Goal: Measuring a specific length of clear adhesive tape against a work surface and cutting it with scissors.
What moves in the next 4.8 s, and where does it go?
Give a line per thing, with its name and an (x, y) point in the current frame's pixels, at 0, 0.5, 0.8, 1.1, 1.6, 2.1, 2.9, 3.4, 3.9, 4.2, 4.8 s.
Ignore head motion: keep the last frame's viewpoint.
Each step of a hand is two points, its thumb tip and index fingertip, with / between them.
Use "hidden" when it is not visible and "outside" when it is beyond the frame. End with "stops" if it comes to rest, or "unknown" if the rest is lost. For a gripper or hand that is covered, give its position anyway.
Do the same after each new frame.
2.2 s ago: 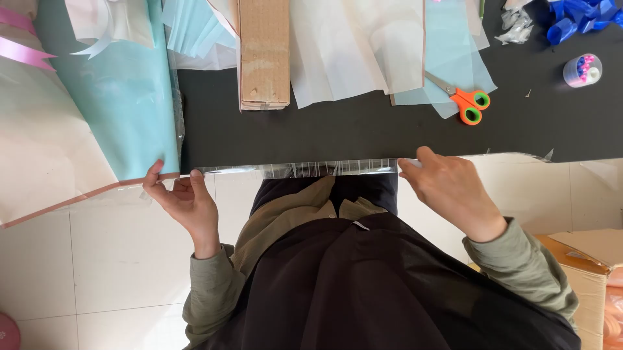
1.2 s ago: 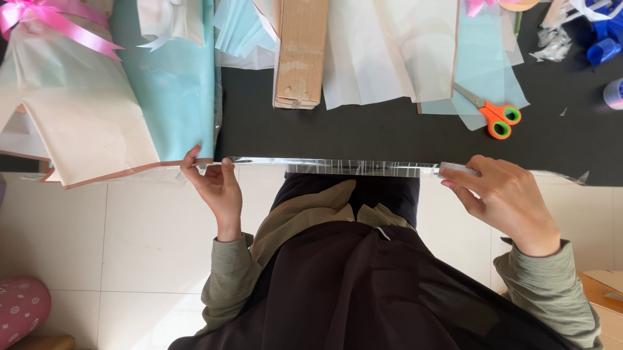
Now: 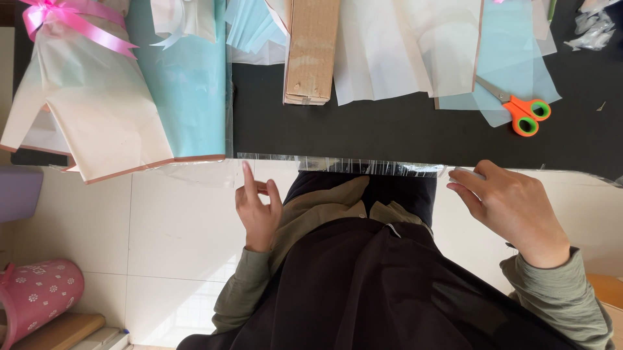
left hand: (266, 182)/(245, 165) (279, 179)/(255, 153) (297, 179)/(273, 153) (316, 182)/(292, 153) (325, 187)/(298, 155) (249, 160)/(252, 164) (238, 159)/(242, 167) (236, 157)/(240, 167) (237, 178)/(238, 179) (270, 184)/(245, 163) (291, 185)/(268, 159)

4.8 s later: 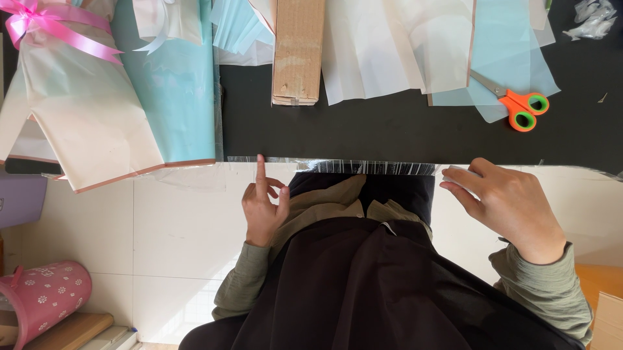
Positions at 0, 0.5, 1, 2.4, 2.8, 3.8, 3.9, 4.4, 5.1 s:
roll of clear tape: (456, 173) (456, 172) (455, 172) (453, 172) (452, 172) (452, 169) (454, 168) (454, 169) (476, 168)
left hand: (285, 184)/(260, 158) (316, 190)/(291, 159) (339, 196)/(319, 161) (380, 204)/(361, 158) (398, 210)/(382, 157) (435, 215)/(418, 150) (436, 214)/(418, 150) (432, 181)/(440, 144) (456, 168)/(459, 151)
right hand: (449, 182)/(451, 176) (449, 181)/(450, 174) (448, 180)/(448, 173) (445, 176)/(448, 170) (448, 175)/(445, 172) (449, 173)/(444, 172) (448, 172)/(444, 172) (450, 175)/(451, 159) (518, 121)/(526, 102)

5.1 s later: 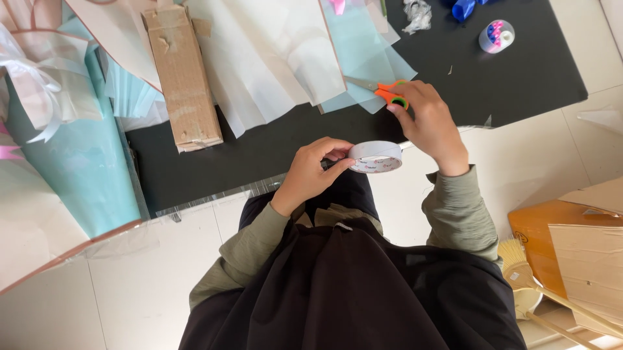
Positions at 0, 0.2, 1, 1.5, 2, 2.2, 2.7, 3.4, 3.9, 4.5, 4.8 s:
roll of clear tape: (375, 157) (372, 151) (370, 143) (369, 144) (369, 146) (369, 144) (369, 142) (381, 87) stops
orange-handled scissors: (384, 91) (382, 93) (424, 164) (374, 222) (365, 206) (365, 204) (370, 202) (423, 100) (414, 98) stops
left hand: (354, 163)/(353, 148) (350, 160)/(347, 144) (347, 161)/(341, 146) (347, 162)/(340, 148) (348, 163)/(342, 149) (348, 162)/(342, 148) (348, 160)/(342, 146) (372, 114)/(373, 105) (355, 160)/(353, 133) (344, 218)/(342, 206) (305, 195)/(309, 193)
right hand: (386, 112)/(386, 96) (391, 105)/(384, 92) (421, 186)/(427, 160) (381, 245)/(374, 225) (372, 229)/(364, 209) (373, 228)/(365, 208) (378, 224)/(368, 205) (421, 123)/(431, 98) (420, 112)/(417, 99) (345, 164)/(354, 162) (345, 167)/(353, 163)

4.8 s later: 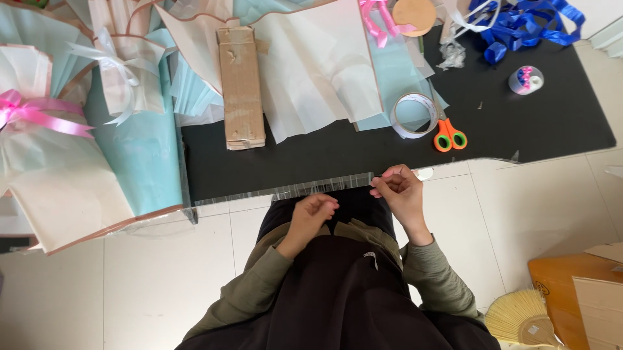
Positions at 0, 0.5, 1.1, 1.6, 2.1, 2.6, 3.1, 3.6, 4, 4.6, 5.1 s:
strip of clear tape: (287, 192) (284, 192) (304, 190) (346, 208) (373, 212) (336, 197) (337, 194) (363, 169) (349, 210) (357, 202) (353, 183)
left hand: (333, 202)/(337, 201) (222, 213)/(241, 208) (214, 205)/(216, 208) (331, 229)/(325, 205) (333, 228)/(339, 228) (256, 229)/(258, 221) (269, 249)/(269, 243) (340, 265)/(341, 261) (359, 303)/(355, 293) (375, 294)/(359, 277) (364, 268)/(355, 260)
right hand: (374, 180)/(382, 178) (368, 189)/(378, 189) (393, 178)/(399, 174) (372, 216)/(376, 205) (429, 195)/(444, 190) (414, 172)/(422, 160) (401, 151)/(404, 134) (398, 72)/(395, 73) (346, 121)/(343, 124) (339, 119)/(335, 115) (336, 106)/(337, 103)

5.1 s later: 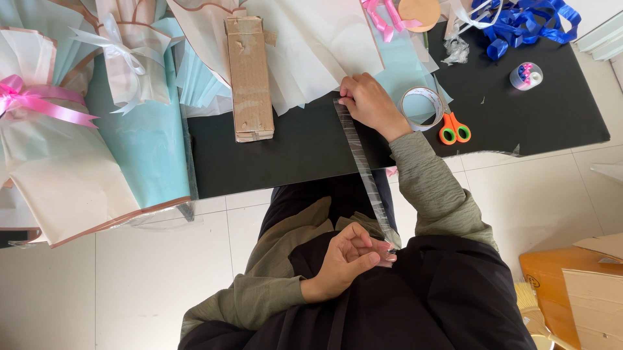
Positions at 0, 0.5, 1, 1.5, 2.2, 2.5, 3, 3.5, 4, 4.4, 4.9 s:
strip of clear tape: (365, 173) (366, 172) (363, 170) (360, 161) (362, 171) (359, 171) (358, 174) (354, 150) (356, 163) (356, 172) (363, 183)
left hand: (378, 256)/(369, 249) (368, 253)/(371, 250) (352, 235)/(368, 236) (344, 196)/(365, 203) (368, 219)/(381, 232) (352, 210)/(370, 222) (361, 213)/(375, 224) (344, 197)/(353, 160) (342, 210)/(367, 172) (364, 218)/(363, 224) (386, 244)/(384, 251)
right hand: (344, 99)/(345, 96) (364, 107)/(339, 103) (375, 126)/(348, 129) (388, 133)/(362, 128) (380, 151)/(359, 153) (373, 159)/(352, 161) (376, 159)/(360, 153) (402, 173)/(404, 152) (380, 185)/(394, 162) (395, 222)/(403, 198) (390, 251)/(399, 231)

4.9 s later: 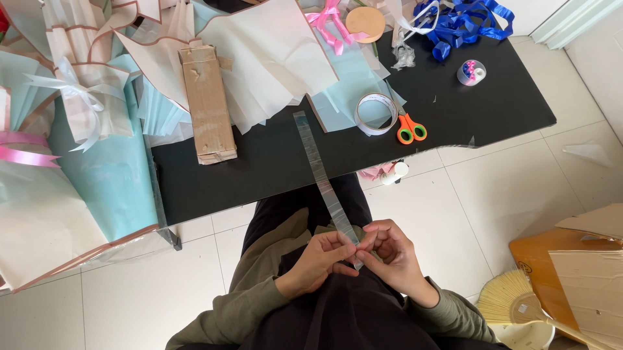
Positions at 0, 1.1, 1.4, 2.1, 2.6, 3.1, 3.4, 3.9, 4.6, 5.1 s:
orange-handled scissors: (406, 121) (403, 123) (409, 122) (381, 231) (374, 251) (374, 257) (375, 258) (411, 309) (395, 310) (393, 310)
strip of clear tape: (326, 190) (318, 163) (317, 161) (323, 181) (323, 185) stops
left hand: (354, 247)/(354, 253) (347, 195)/(339, 187) (347, 193)/(339, 181) (365, 243)/(356, 228) (357, 269)/(353, 258) (355, 274)/(357, 267) (355, 272)/(354, 268) (368, 260)/(367, 261) (365, 267)/(365, 267) (365, 268)/(364, 267)
right hand: (358, 253)/(364, 232) (406, 139)/(411, 124) (413, 138)/(416, 125) (363, 251)/(366, 233) (354, 270)/(362, 258) (356, 274)/(363, 263) (357, 276)/(364, 263) (416, 347)/(420, 329) (397, 344)/(399, 331) (389, 344)/(397, 329)

